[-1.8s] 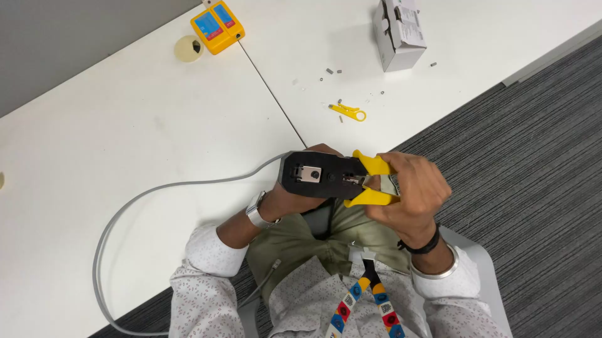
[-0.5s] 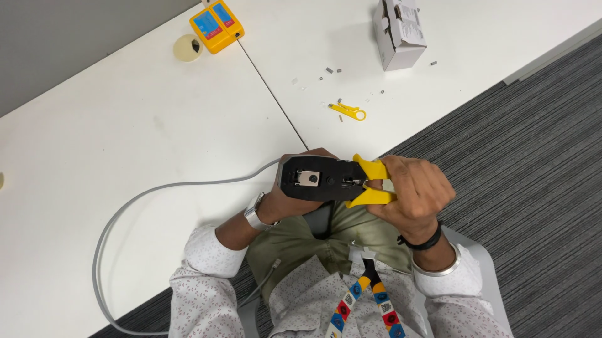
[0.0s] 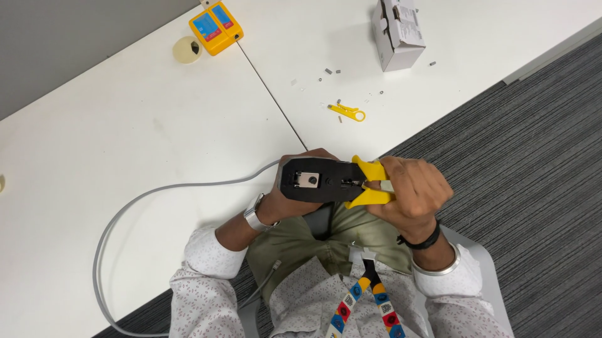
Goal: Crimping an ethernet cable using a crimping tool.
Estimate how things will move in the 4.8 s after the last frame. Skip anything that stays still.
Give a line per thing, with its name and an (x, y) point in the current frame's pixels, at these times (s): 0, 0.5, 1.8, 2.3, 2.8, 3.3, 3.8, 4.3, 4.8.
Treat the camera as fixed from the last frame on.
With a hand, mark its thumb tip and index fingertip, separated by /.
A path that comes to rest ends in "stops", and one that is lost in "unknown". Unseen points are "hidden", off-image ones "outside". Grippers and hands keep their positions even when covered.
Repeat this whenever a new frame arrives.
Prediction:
black and yellow crimping tool: (345, 181) (421, 140) (350, 195) (440, 147) (392, 104) (383, 96) (377, 97) stops
left hand: (335, 193)/(342, 171) (346, 176)/(344, 168) (341, 193)/(345, 169) (337, 172)/(353, 162) (346, 166)/(346, 160) (346, 168)/(345, 164) (346, 170)/(347, 164) (346, 167)/(345, 163) (345, 164)/(345, 157)
right hand: (358, 169)/(384, 161) (378, 178)/(382, 144) (365, 188)/(377, 161) (391, 190)/(388, 159) (383, 128)/(415, 105) (371, 119)/(413, 94) (354, 172)/(362, 157) (375, 150)/(378, 147) (354, 163)/(356, 159)

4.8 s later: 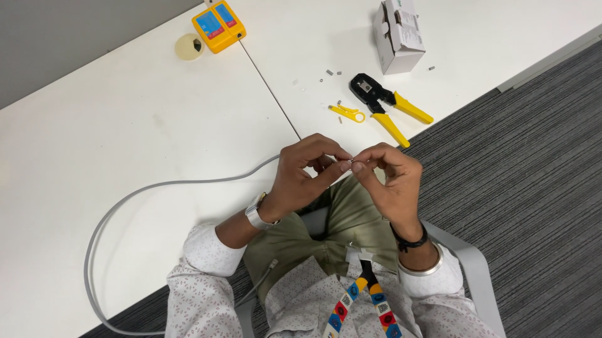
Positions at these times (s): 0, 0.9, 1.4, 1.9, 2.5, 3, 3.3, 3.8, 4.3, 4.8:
black and yellow crimping tool: (380, 100) (380, 100) (380, 100) (382, 97) (417, 78) (352, 187) (350, 185) stops
left hand: (346, 164)/(347, 157) (343, 163)/(344, 155) (341, 163)/(341, 159) (342, 165)/(342, 163) (341, 166)/(342, 163) (340, 188)/(340, 168) (340, 192)/(341, 172) (340, 195)/(344, 177) stops
right hand: (355, 164)/(357, 160) (356, 167)/(357, 160) (370, 158)/(367, 148) (379, 134)/(413, 101) (405, 120)/(406, 100) (376, 179)/(385, 156) (374, 179)/(386, 159) (369, 176)/(380, 162) (359, 175)/(381, 165) (349, 181)/(381, 166)

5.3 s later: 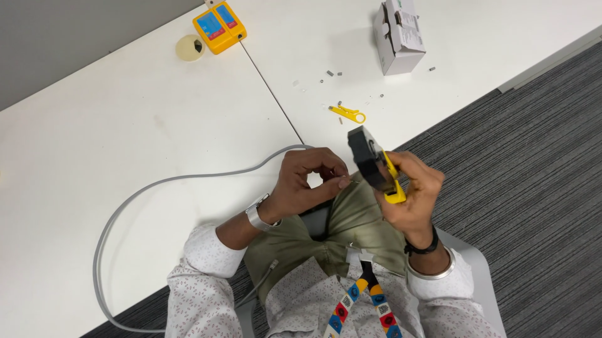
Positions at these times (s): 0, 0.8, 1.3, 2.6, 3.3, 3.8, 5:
black and yellow crimping tool: (378, 169) (352, 189) (348, 191) (348, 194) (425, 159) (415, 151) (410, 158)
left hand: (346, 182)/(342, 177) (344, 199)/(346, 179) (344, 201)/(346, 179) (344, 197)/(346, 180) (346, 176)/(347, 174) (349, 174)/(352, 170) (350, 172)/(349, 171)
right hand: (376, 181)/(381, 157) (374, 176)/(378, 164) (368, 178)/(378, 166) (360, 180)/(378, 169) (373, 188)/(373, 169) (366, 177)/(379, 154) (364, 172)/(372, 153)

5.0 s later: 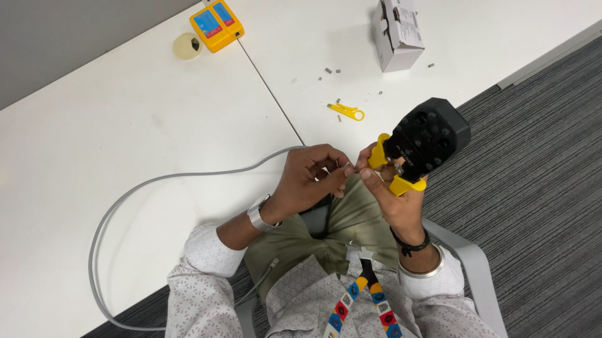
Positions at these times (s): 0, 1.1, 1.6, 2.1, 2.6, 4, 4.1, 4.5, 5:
black and yellow crimping tool: (410, 157) (345, 192) (343, 196) (343, 197) (344, 198) (345, 199) (350, 200) (399, 172) (413, 179)
left hand: (349, 170)/(348, 169) (341, 191)/(344, 176) (343, 194)/(344, 182) (341, 197)/(343, 182) (340, 199)/(341, 184) (342, 204)/(344, 187) (341, 198)/(346, 185) (346, 190)/(345, 185) (346, 178)/(344, 172)
right hand: (364, 171)/(372, 151) (370, 178)/(379, 163) (367, 179)/(378, 164) (344, 188)/(377, 169) (335, 199)/(378, 172) (348, 186)/(377, 172) (358, 189)/(372, 173) (365, 188)/(371, 164) (364, 188)/(376, 164)

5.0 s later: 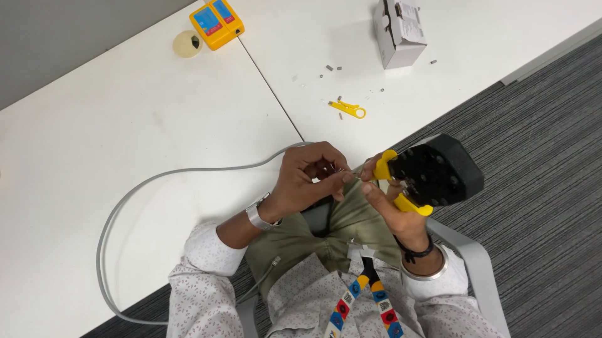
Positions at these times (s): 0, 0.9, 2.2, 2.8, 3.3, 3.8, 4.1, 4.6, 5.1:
black and yellow crimping tool: (414, 178) (397, 180) (341, 184) stops
left hand: (346, 177)/(344, 171) (351, 172)/(352, 167) (341, 184)/(340, 177) (343, 181)/(342, 178) (346, 183)/(343, 177) (345, 188)/(343, 179) (344, 188)/(345, 177) (349, 187)/(344, 180) (350, 190)/(344, 179)
right hand: (365, 187)/(376, 163) (364, 181)/(370, 165) (365, 170)/(378, 156) (345, 174)/(377, 159) (338, 185)/(379, 162) (337, 184)/(379, 161) (336, 186)/(379, 161) (339, 180)/(379, 161) (340, 179)/(379, 162)

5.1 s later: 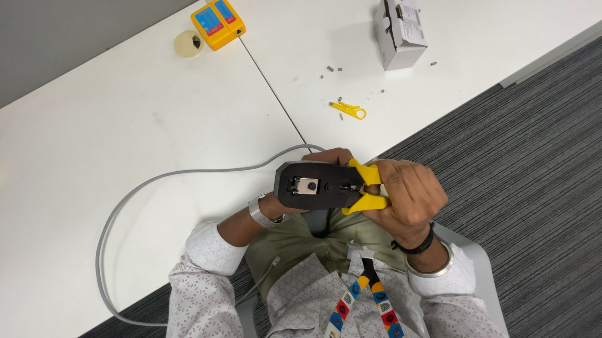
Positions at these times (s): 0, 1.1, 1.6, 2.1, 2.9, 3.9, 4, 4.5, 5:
black and yellow crimping tool: (342, 186) (404, 128) (382, 92) (376, 90) stops
grey ethernet cable: (142, 184) (141, 186) (131, 190) (128, 193) (132, 195) (134, 195) (134, 195) (135, 195) (128, 197)
left hand: (350, 190)/(344, 180) (347, 161)/(350, 156) (340, 148)/(349, 151) (349, 158)/(346, 140) (346, 157)/(354, 154) stops
right hand: (341, 180)/(379, 163) (379, 153)/(387, 135) (368, 115)/(409, 93) (373, 126)/(367, 113) (359, 141)/(358, 130) (357, 145)/(356, 133) (357, 145)/(359, 132) (364, 144)/(368, 139) (362, 146)/(367, 144)

